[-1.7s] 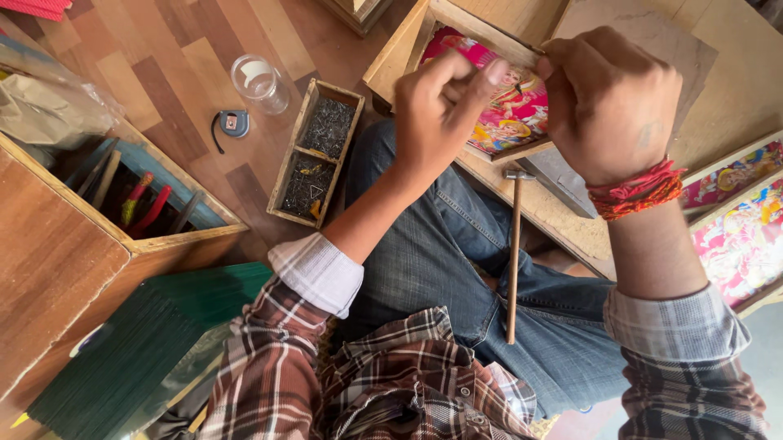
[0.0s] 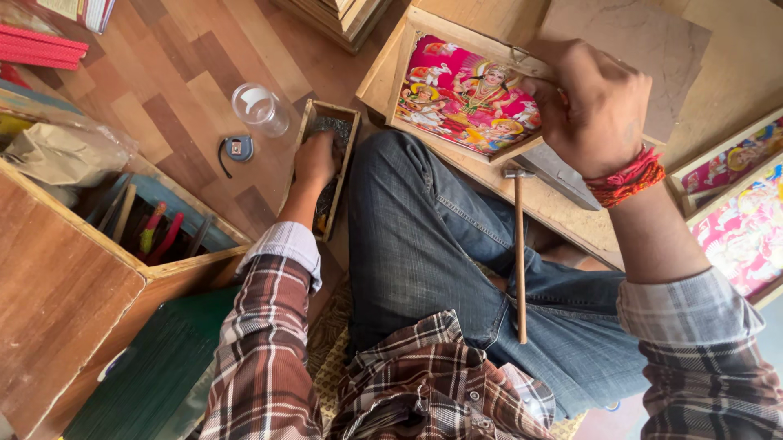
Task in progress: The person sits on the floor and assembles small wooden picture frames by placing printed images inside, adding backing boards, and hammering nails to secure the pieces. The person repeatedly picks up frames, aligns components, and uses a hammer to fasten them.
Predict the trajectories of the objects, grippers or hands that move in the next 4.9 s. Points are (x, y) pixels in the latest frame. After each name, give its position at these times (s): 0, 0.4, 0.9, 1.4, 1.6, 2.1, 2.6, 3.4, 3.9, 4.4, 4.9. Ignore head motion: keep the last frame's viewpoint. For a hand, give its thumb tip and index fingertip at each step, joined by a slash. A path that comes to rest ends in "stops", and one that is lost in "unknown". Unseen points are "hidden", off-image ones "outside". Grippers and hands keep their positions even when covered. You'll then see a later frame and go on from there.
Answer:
small hammer with wooden handle: (520, 244) (520, 244) (520, 244) (516, 245) (544, 249) (581, 202) (644, 216) (581, 200) (608, 208) (528, 254) (535, 246)
wooden frame with magenta deity picture: (467, 92) (724, 88) (564, 109) (569, 122) (569, 122) (566, 128) (564, 134) (564, 129) (555, 132) (564, 115) (680, 184)
small metal hanger hook: (519, 54) (532, 98) (542, 130) (549, 152) (549, 152) (549, 152) (549, 152) (549, 152) (549, 152) (558, 153) (594, 194)
left hand: (337, 147)/(342, 141) (338, 146)/(341, 140) (338, 148)/(340, 144) (425, 114)/(430, 108) (551, 137)/(548, 130) (554, 148)/(549, 141) (552, 157)/(557, 130) (537, 152)/(555, 130) (526, 151)/(554, 129) (525, 110)/(514, 72) (694, 287)/(739, 221)
right hand: (541, 83)/(536, 48) (724, 80)/(716, 66) (554, 164)/(559, 157) (503, 269)/(526, 239) (526, 275)/(558, 251) (578, 257)/(596, 225) (602, 266)/(630, 240) (574, 262)/(589, 226) (587, 264)/(612, 234) (535, 282)/(528, 258) (645, 236)/(663, 224)

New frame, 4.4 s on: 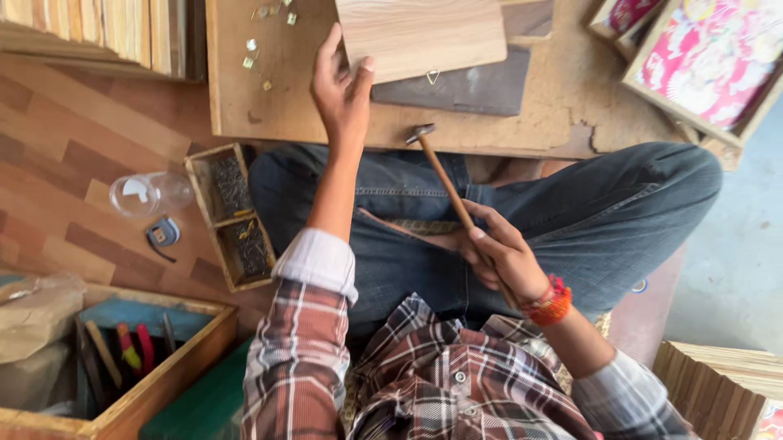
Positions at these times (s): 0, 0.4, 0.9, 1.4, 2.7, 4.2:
wooden frame with magenta deity picture: (422, 27) (576, 42) (724, 31) (668, 59) (688, 26) (544, 68)
wooden frame with pink and white deity picture: (707, 59) (707, 59) (707, 59) outside hidden hidden
small metal hanger hook: (432, 77) (506, 92) (568, 104) (624, 116) hidden (499, 168)
left hand: (371, 51)/(337, 14) (588, 197)/(601, 99) (376, 116)/(360, 66) (339, 129)/(334, 112) (449, 135)/(451, 116) (447, 152)/(463, 128)
right hand: (473, 229)/(460, 203) (558, 127)/(575, 101) (648, 128)/(644, 117) (722, 89)/outside outside/(781, 43) (646, 118)/(665, 82)

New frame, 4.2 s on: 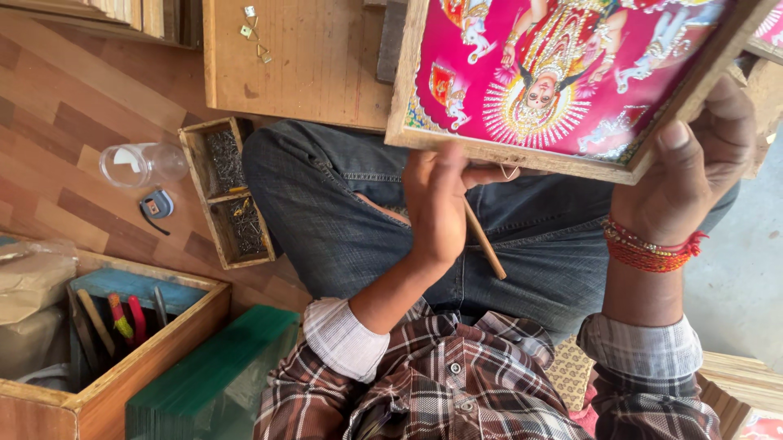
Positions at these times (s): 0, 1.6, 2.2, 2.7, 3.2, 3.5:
wooden frame with multicolored deity picture and yellowish back: hidden hidden outside outside (173, 83) (181, 80)
small metal hanger hook: hidden hidden hidden outside (153, 39) (161, 24)
right hand: (674, 124)/(700, 85) (317, 44)/(309, 31) (301, 36)/(309, 23) outside (151, 10)/(132, 4) outside

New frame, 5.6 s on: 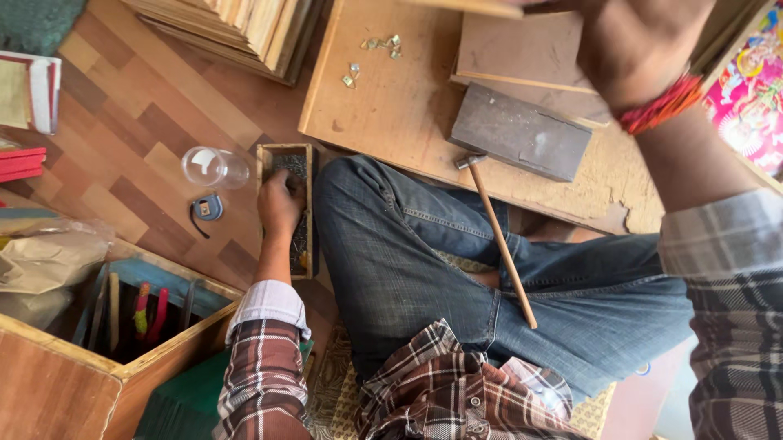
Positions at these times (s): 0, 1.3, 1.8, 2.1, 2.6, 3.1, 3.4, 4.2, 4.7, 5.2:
small hammer with wooden handle: (497, 232) (576, 184) (557, 166) (618, 169) (543, 169) (553, 173) (516, 195) (483, 195) stops
wooden frame with multicolored deity picture and yellowish back: (471, 5) (537, 100) (537, 96) (538, 98) (535, 96) (527, 98) (519, 92) (736, 117) (744, 104) (744, 104)
left hand: (302, 182)/(297, 179) (503, 124)/(499, 118) (503, 125)/(496, 120) (500, 131)/(498, 109) (499, 132)/(501, 105) (481, 136)/(501, 103) (461, 123)/(455, 85) (572, 155)/(563, 88) (171, 1)/outside unknown
right hand: (597, 33)/(572, 29) (566, 257)/(583, 225) (563, 234)/(567, 204) (583, 241)/(600, 215) (562, 239)/(569, 213) (556, 243)/(563, 210) (538, 260)/(542, 223) (611, 186)/(615, 175) (613, 149)/(614, 140) (398, 58)/(401, 40)

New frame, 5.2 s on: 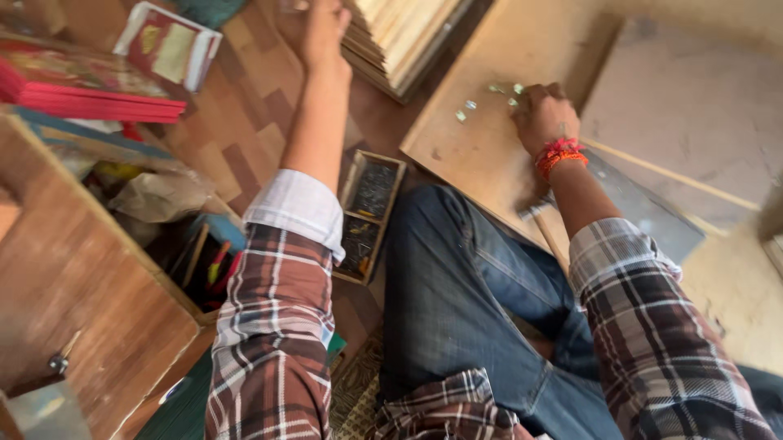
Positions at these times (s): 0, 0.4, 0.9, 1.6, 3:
wooden frame with red deity picture and pale back: hidden hidden outside (565, 140) (504, 121)
right hand: (516, 110)/(525, 95) (519, 86)/(526, 73) (523, 115)/(521, 112) (716, 121)/(724, 116) (539, 53)/(530, 45)

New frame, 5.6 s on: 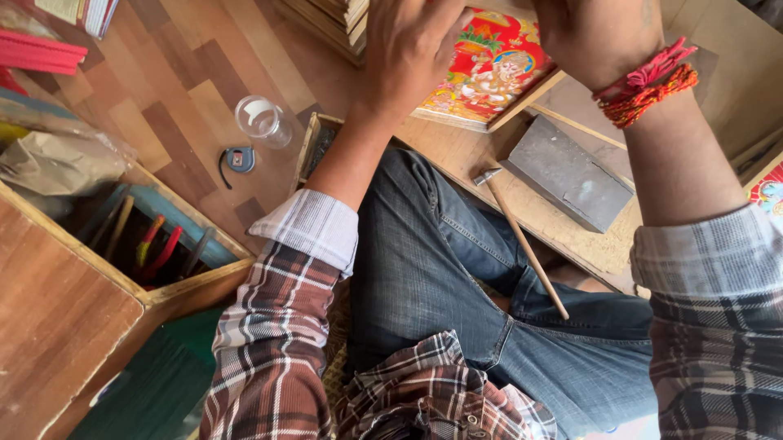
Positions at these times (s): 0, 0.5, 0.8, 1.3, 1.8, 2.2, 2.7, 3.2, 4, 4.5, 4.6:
small hammer with wooden handle: (519, 237) (519, 237) (519, 237) (519, 237) (519, 237) (519, 237) (519, 237) (521, 247) (570, 215) (614, 250) (567, 221)
wooden frame with red deity picture and pale back: hidden (481, 68) (473, 70) (474, 61) (584, 113) (569, 130) (560, 141) (577, 143) (566, 148) stops
small metal hanger hook: hidden hidden hidden outside (539, 121) (549, 174) (548, 167) hidden hidden (548, 168) hidden

